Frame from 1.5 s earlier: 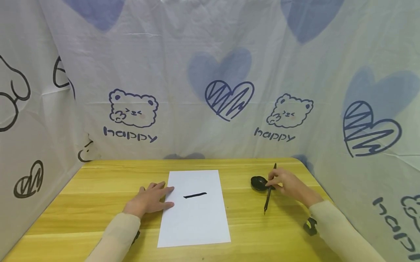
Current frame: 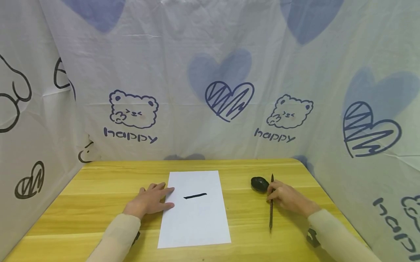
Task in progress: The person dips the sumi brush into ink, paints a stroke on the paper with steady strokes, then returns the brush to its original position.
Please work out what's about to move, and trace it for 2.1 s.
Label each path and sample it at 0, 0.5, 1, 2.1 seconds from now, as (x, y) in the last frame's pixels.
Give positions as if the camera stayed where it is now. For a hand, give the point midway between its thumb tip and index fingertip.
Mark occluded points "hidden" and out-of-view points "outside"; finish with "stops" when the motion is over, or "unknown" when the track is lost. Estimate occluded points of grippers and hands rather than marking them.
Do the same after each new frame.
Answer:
dark sumi brush: (272, 203) (273, 206) (276, 207) (275, 195)
right hand: (265, 195) (267, 196) (260, 181) unknown

